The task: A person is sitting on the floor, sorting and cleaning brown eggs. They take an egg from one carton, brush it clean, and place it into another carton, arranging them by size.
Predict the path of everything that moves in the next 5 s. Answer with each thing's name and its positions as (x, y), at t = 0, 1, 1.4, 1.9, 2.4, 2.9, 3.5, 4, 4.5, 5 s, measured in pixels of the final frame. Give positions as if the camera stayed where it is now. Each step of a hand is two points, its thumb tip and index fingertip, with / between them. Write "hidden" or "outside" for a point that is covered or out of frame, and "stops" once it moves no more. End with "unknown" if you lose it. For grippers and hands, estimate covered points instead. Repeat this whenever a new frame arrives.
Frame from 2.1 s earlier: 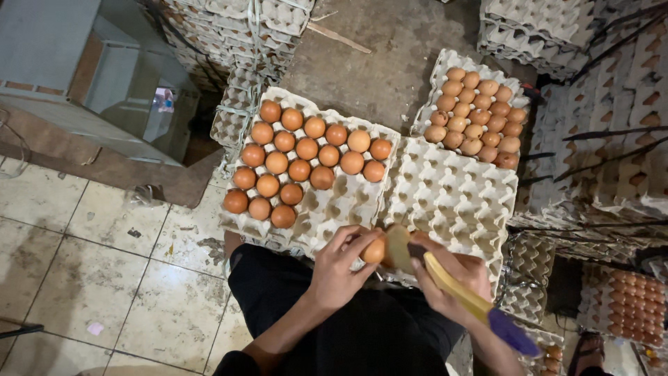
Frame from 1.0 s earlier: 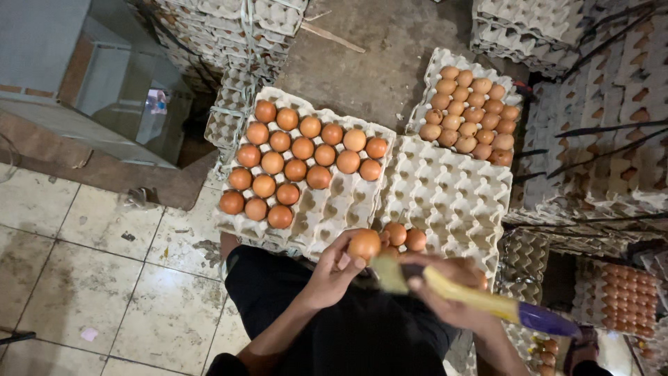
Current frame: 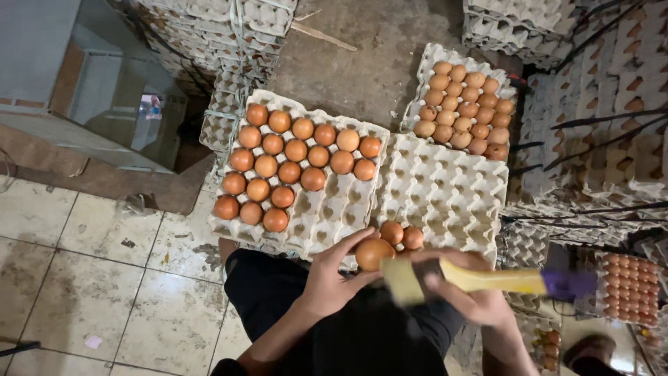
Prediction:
yellow brush with purple handle tip: (484, 281) (480, 284) (482, 296) (473, 275) (478, 272) (469, 276) (482, 271) (482, 280) (470, 284) (476, 285)
brown egg: (375, 255) (370, 256) (366, 261) (368, 262) (367, 257) (368, 249) (369, 248) (369, 242) stops
left hand: (383, 276)/(373, 237) (381, 278)/(369, 245) (380, 292)/(369, 252) (385, 283)/(373, 253) (385, 280)/(368, 242) (378, 280)/(372, 233) (376, 276)/(376, 231) (375, 266)/(371, 225) (376, 276)/(362, 229) (377, 263)/(369, 230)
right hand: (428, 284)/(418, 260) (420, 285)/(409, 261) (420, 291)/(408, 270) (421, 278)/(408, 256) (423, 274)/(410, 253) (418, 282)/(402, 264) (422, 277)/(407, 254) (419, 283)/(404, 260) (419, 289)/(401, 269) (422, 271)/(410, 252)

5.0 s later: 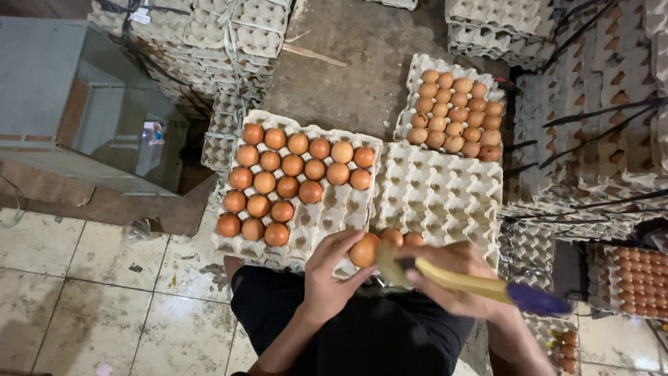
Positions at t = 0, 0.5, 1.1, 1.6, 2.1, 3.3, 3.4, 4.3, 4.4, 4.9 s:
yellow brush with purple handle tip: (468, 284) (421, 296) (442, 262) (428, 250) (439, 249) (462, 284) (461, 279) (461, 283) (461, 271) (455, 274)
brown egg: (364, 250) (376, 253) (437, 242) stops
brown egg: (310, 191) (310, 191) (310, 191) (310, 191) (310, 194) (366, 257) (364, 255) stops
left hand: (373, 269)/(363, 237) (385, 272)/(371, 245) (349, 240)/(339, 217) (319, 208)/(304, 189) (319, 213)/(304, 190) (356, 247)/(379, 250) (354, 245)/(378, 248) (357, 248)/(378, 242) (358, 250)/(378, 243) (384, 274)/(368, 235)
right hand: (414, 274)/(402, 256) (393, 274)/(398, 251) (440, 266)/(443, 239) (430, 265)/(440, 244) (435, 261)/(440, 240) (412, 284)/(398, 265) (415, 275)/(404, 263) (413, 281)/(403, 273) (416, 270)/(412, 274) (417, 263)/(410, 244)

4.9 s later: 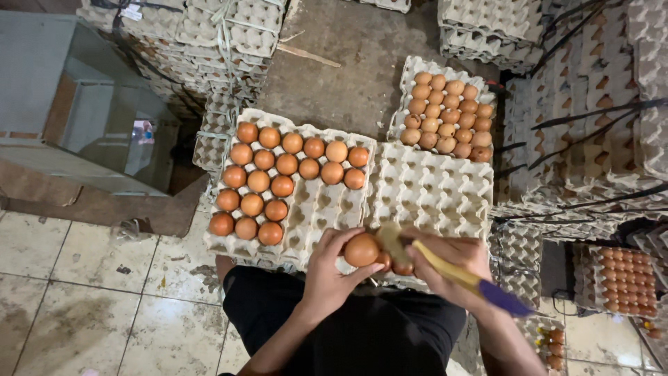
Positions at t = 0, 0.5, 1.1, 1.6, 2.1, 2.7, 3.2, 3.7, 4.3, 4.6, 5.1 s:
yellow brush with purple handle tip: (451, 270) (438, 273) (461, 272) (467, 258) (481, 266) (469, 267) (476, 262) (467, 261) (422, 265) (425, 270) (462, 248)
brown egg: (361, 250) (363, 257) (358, 250) (360, 246) (373, 249) (364, 244) (363, 241) (359, 244) (384, 257) (392, 253) hidden
left hand: (380, 272)/(365, 234) (371, 273)/(366, 241) (373, 267)/(364, 239) (356, 263)/(365, 233) (369, 262)/(373, 234) (362, 262)/(368, 236) (359, 259)/(367, 232) (357, 260)/(363, 233) (394, 278)/(378, 242) (400, 273)/(389, 237) (298, 241)/(278, 222)
right hand: (413, 260)/(406, 242) (405, 262)/(397, 245) (414, 265)/(401, 247) (416, 260)/(403, 244) (428, 263)/(410, 253) (421, 271)/(402, 257) (426, 263)/(408, 250) (416, 262)/(399, 251) (390, 271)/(396, 240) (394, 275)/(404, 243) (453, 263)/(466, 242)

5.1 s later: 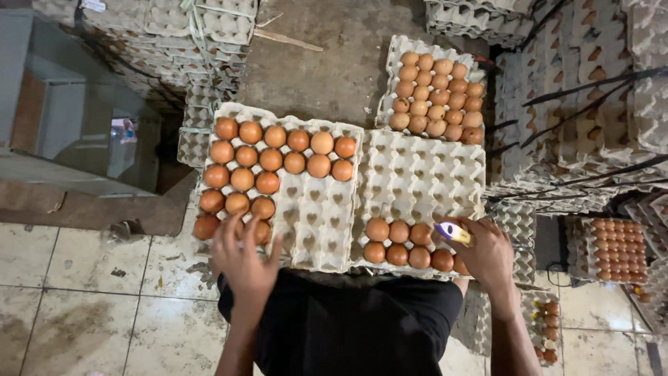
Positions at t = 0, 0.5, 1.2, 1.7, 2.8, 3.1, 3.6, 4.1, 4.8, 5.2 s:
yellow brush with purple handle tip: (455, 233) (449, 237) (503, 240) (451, 283) (450, 300) (457, 287) (473, 286) (482, 276) (454, 273) (455, 259)
brown egg: (261, 232) (261, 232) (247, 234) (344, 256) (353, 250) (350, 248) (356, 251) (360, 255) stops
left hand: (285, 239)/(262, 221) (270, 244)/(247, 228) (234, 248)/(240, 228) (334, 256)/(356, 245) (340, 254)/(358, 236) (344, 259)/(350, 237) (354, 271)/(358, 237) (370, 280)/(364, 242) (371, 267)/(355, 241) (368, 270)/(362, 247)
right hand: (446, 249)/(459, 227) (443, 253)/(451, 236) (487, 223)/(471, 214) (404, 283)/(395, 259) (405, 296)/(390, 272) (411, 281)/(398, 259) (420, 287)/(404, 266) (425, 277)/(411, 255) (406, 277)/(393, 259) (410, 267)/(399, 258)

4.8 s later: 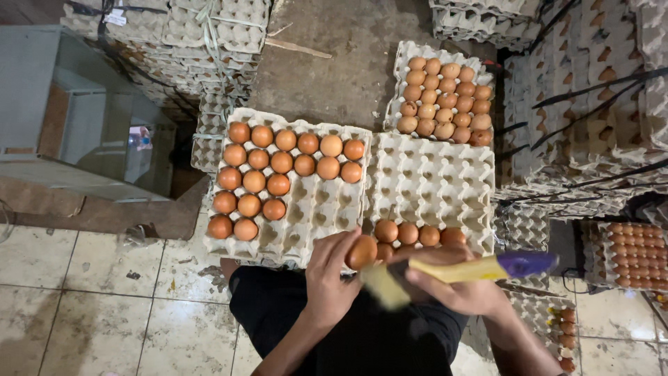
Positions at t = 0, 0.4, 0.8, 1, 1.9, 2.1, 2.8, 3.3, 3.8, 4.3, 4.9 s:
yellow brush with purple handle tip: (459, 272) (460, 257) (476, 255) (480, 265) (479, 268) (469, 266) (467, 275) (459, 277) (467, 259) (462, 284) (480, 267)
brown egg: (361, 252) (363, 256) (371, 265) (365, 271) (364, 259) (365, 257) (357, 249) (355, 249) (358, 253) (360, 251) (353, 247)
left hand: (377, 266)/(361, 240) (375, 269)/(368, 246) (380, 294)/(363, 228) (368, 297)/(368, 248) (377, 287)/(366, 242) (383, 283)/(369, 243) (376, 275)/(355, 240) (361, 275)/(351, 239) (371, 278)/(358, 241) (369, 262)/(358, 237) (358, 268)/(351, 236)
right hand: (412, 275)/(399, 258) (415, 265)/(405, 257) (424, 252)/(409, 231) (424, 278)/(407, 256) (423, 265)/(409, 241) (420, 266)/(413, 249) (415, 269)/(403, 245) (408, 278)/(394, 260) (420, 258)/(404, 246) (411, 273)/(400, 250) (426, 265)/(409, 248)

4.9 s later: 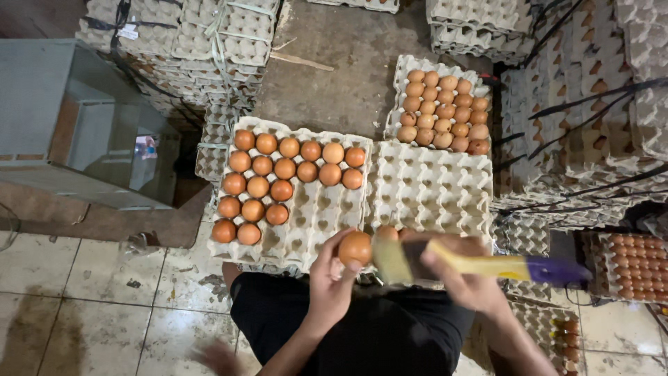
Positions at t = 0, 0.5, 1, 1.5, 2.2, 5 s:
yellow brush with purple handle tip: (478, 266) (483, 276) (478, 285) (468, 288) (465, 298) (479, 243)
brown egg: (355, 249) (359, 255) (353, 250) (357, 248) (358, 253) (468, 245)
left hand: (360, 269)/(353, 238) (337, 264)/(366, 243) (364, 264)/(346, 247) (353, 260)/(358, 235) (369, 267)/(342, 243) unknown
right hand: (426, 265)/(410, 249) (425, 272)/(408, 259) (452, 260)/(436, 247) (414, 283)/(400, 268) (410, 284)/(398, 272) (467, 260)/(479, 252)

